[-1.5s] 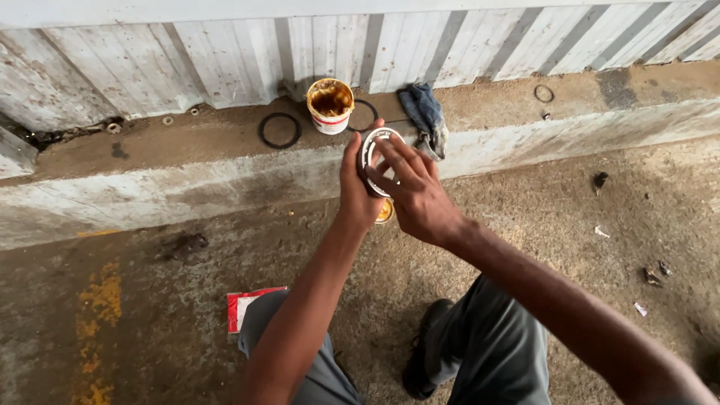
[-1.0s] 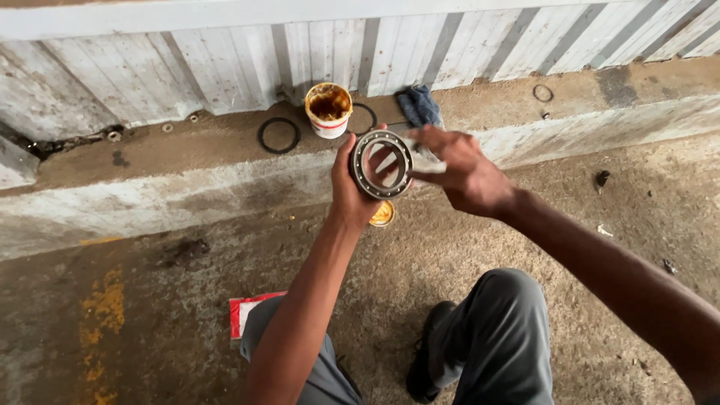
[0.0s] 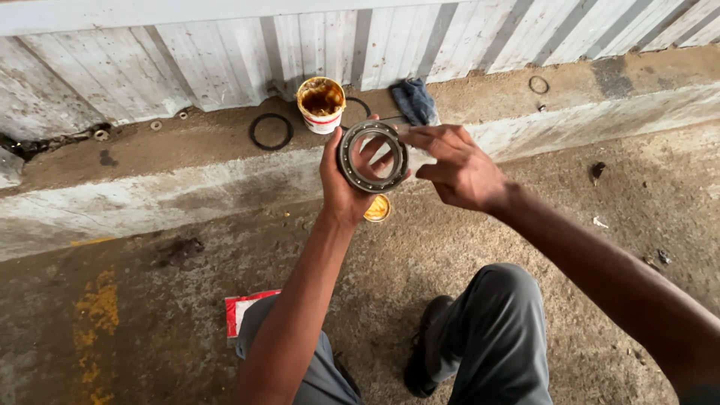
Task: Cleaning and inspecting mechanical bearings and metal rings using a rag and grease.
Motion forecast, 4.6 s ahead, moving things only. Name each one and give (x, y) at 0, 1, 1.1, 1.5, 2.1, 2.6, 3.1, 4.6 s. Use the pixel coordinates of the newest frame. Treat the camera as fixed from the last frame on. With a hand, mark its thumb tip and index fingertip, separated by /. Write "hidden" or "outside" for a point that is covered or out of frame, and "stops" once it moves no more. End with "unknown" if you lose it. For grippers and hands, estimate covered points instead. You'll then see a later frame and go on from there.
large steel ball bearing: (372, 156) (356, 157) (361, 158) (365, 162) (373, 158) (366, 157) (380, 165) (361, 131)
left hand: (334, 131)/(375, 118) (329, 146)/(342, 119) (335, 146)/(349, 120) (333, 141)/(365, 122) (333, 136)/(374, 123) (325, 137)/(372, 120) (339, 136)/(385, 130) (316, 126)/(342, 127)
right hand: (438, 157)/(405, 163) (389, 203)/(356, 177) (393, 183)/(360, 154) (430, 150)/(393, 139) (392, 150)/(378, 119) (431, 195)/(380, 189) (433, 142)/(388, 121) (391, 153)/(387, 144)

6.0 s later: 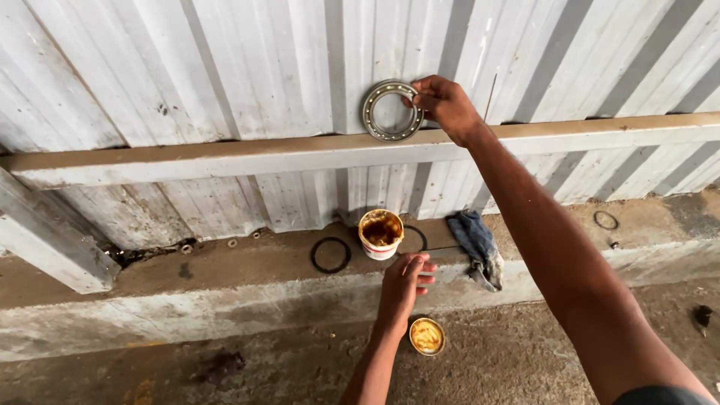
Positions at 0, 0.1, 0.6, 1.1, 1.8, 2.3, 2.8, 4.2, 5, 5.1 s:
large steel ball bearing: (393, 110) (392, 110) (394, 108) (403, 130) (403, 130) (403, 130) hidden hidden hidden hidden
blue and grey rag: (477, 246) (477, 246) (477, 246) (477, 246) (477, 246) (513, 233) (534, 280) (489, 217) (467, 252) (467, 252)
flat metal scraper blade: (446, 252) (446, 252) (446, 252) (446, 252) (446, 252) (446, 252) (446, 252) hidden (395, 262) (393, 269)
left hand: (419, 258)/(428, 258) (418, 257)/(428, 257) (421, 254)/(429, 256) (416, 258)/(423, 260) (445, 264)/(453, 246) (468, 212)/(456, 213) (444, 289)/(443, 281) (402, 269)/(395, 266) (367, 290)/(366, 262) (368, 295)/(369, 262)
right hand: (418, 96)/(412, 88) (418, 96)/(412, 89) (422, 97)/(430, 83) (450, 285)/(444, 276) (479, 279)/(476, 273) (488, 271)/(484, 265) (512, 277)/(509, 281) (489, 216)/(502, 208) (406, 295)/(398, 262) (404, 303)/(397, 269)

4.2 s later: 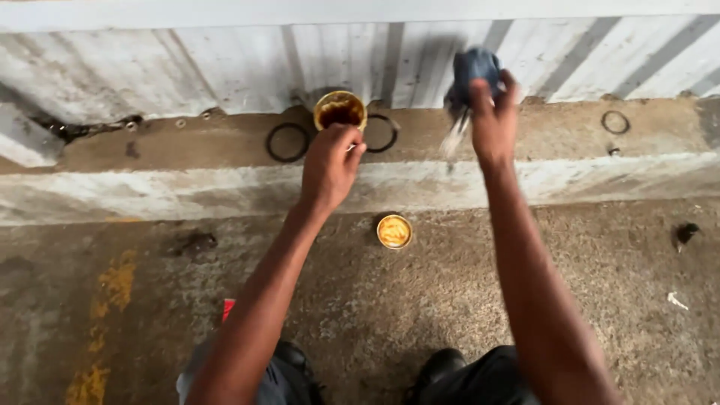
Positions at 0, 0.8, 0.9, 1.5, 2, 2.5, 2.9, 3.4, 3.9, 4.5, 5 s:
round white greasy tub lid: (394, 232) (394, 232) (394, 232) (394, 232) (394, 232) (394, 232) (394, 232) (388, 244) (330, 188) (298, 109) (299, 121)
blue and grey rag: (472, 85) (454, 130) stops
flat metal scraper blade: hidden (361, 140) (360, 149) (367, 149) (405, 184) (427, 180) (432, 196) (428, 200) (392, 156) (311, 121) (353, 103)
left hand: (361, 145)/(354, 141) (332, 171)/(330, 139) (334, 177)/(334, 140) (333, 176)/(337, 137) (341, 174)/(337, 140) (382, 223)/(379, 225) (382, 246)/(378, 249) (377, 243)/(373, 238) (339, 172)/(336, 157) (289, 117)/(288, 119) (301, 126)/(297, 125)
right hand: (477, 88)/(496, 80) (372, 177)/(365, 140) (371, 187)/(366, 150) (379, 165)/(368, 163) (410, 192)/(406, 191) (421, 196)/(426, 205) (427, 214)/(436, 227) (425, 219)/(430, 224) (389, 190)/(390, 191) (333, 138)/(338, 131) (345, 126)/(357, 123)

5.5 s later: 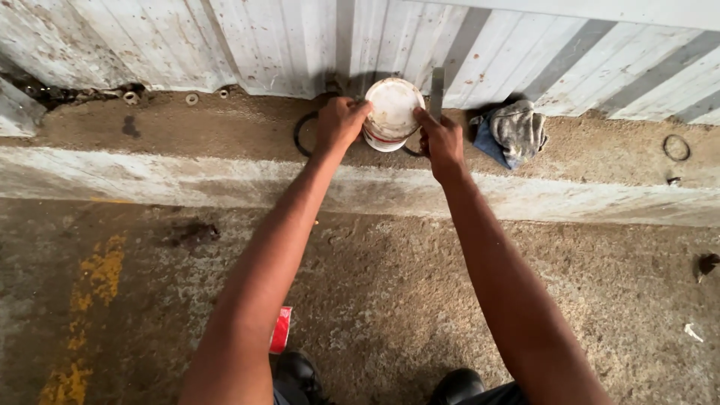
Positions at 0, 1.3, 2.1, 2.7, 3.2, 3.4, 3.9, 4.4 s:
white and red grease tub: (389, 120) (213, 131) (209, 108) (215, 87) stops
round white greasy tub lid: (394, 108) (198, 117) (195, 96) (209, 76) stops
blue and grey rag: (509, 132) (509, 132) (509, 132) (509, 132) (509, 132) (527, 101) (468, 173) (429, 157)
flat metal scraper blade: (436, 98) hidden (183, 67) (476, 192) (640, 163) (638, 148) (614, 148) (509, 185)
left hand: (370, 101)/(360, 108) (193, 113)/(194, 122) (177, 108)/(180, 112) (364, 160)/(353, 144) (488, 118)/(500, 101) (516, 97)/(501, 90) (406, 161)/(390, 147) (402, 143)/(408, 142)
right hand: (419, 111)/(421, 123) (226, 104)/(217, 91) (239, 101)/(238, 97) (451, 186)/(433, 175) (567, 174)/(551, 160) (559, 161)/(548, 148) (542, 151)/(531, 155) (466, 178)/(440, 180)

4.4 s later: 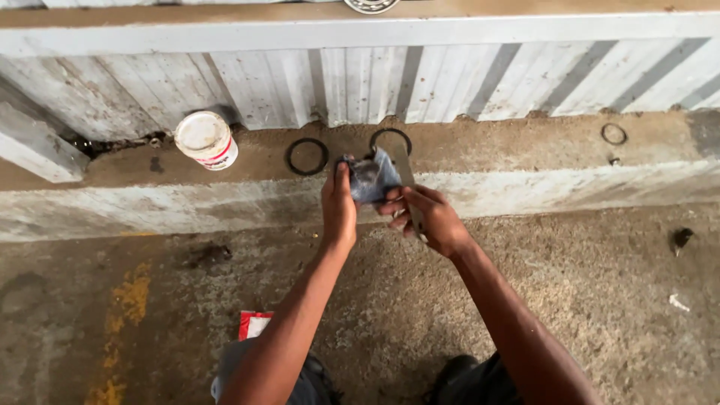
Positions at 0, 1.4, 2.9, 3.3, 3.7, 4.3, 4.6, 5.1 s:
blue and grey rag: (374, 178) (342, 181) (393, 190) (397, 203) (399, 183) (393, 222) (407, 196) (420, 200)
flat metal scraper blade: (408, 187) (244, 19) (265, 26) stops
thin dark and brass metal ring: (390, 145) (390, 145) (390, 145) (390, 145) (390, 145) (390, 145) (390, 145) (360, 152)
left hand: (351, 169)/(362, 169) (302, 151)/(323, 148) (397, 145)/(397, 142) (394, 157)/(395, 138) (374, 160)/(404, 156) (381, 152)/(376, 140) (374, 165)/(376, 155) (364, 162)/(364, 154)
right hand: (409, 192)/(390, 196) (282, 34)/(284, 29) (422, 176)/(425, 160) (402, 183)/(400, 186) (396, 188)/(391, 191) (397, 182)/(392, 180) (420, 180)/(422, 175) (436, 170)/(435, 167)

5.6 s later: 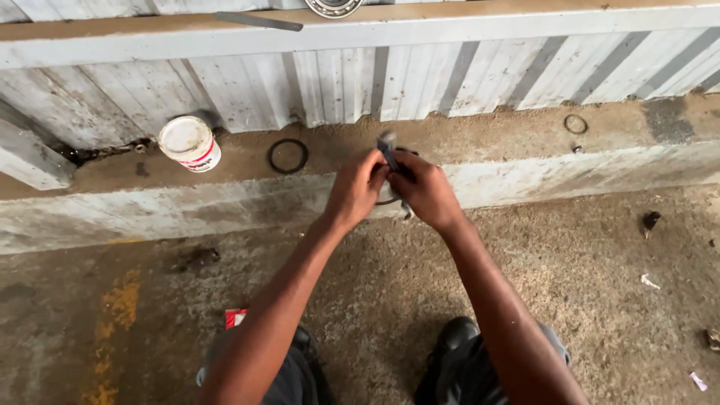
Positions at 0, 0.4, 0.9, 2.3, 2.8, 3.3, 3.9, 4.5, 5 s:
blue and grey rag: (396, 166) (402, 193) (382, 183) (412, 186) (384, 189) (440, 117) (411, 126) stops
thin dark and brass metal ring: (390, 180) (382, 168) (360, 143) (369, 178) (354, 160) (339, 146) (342, 140) (374, 143) (363, 139)
left hand: (388, 169)/(383, 166) (374, 149)/(376, 154) (341, 153)/(343, 153) (391, 157)/(393, 163) (345, 141)/(356, 143) (349, 136)/(360, 134) (363, 145)/(370, 138) (388, 156)/(386, 147) (384, 153)/(386, 149)
right hand: (396, 173)/(391, 166) (409, 166)/(404, 169) (399, 167)/(393, 171) (412, 167)/(407, 164) (399, 174)/(393, 176) (462, 96)/(470, 97) (415, 136)/(402, 138) (411, 154)/(411, 151) (409, 147)/(407, 148)

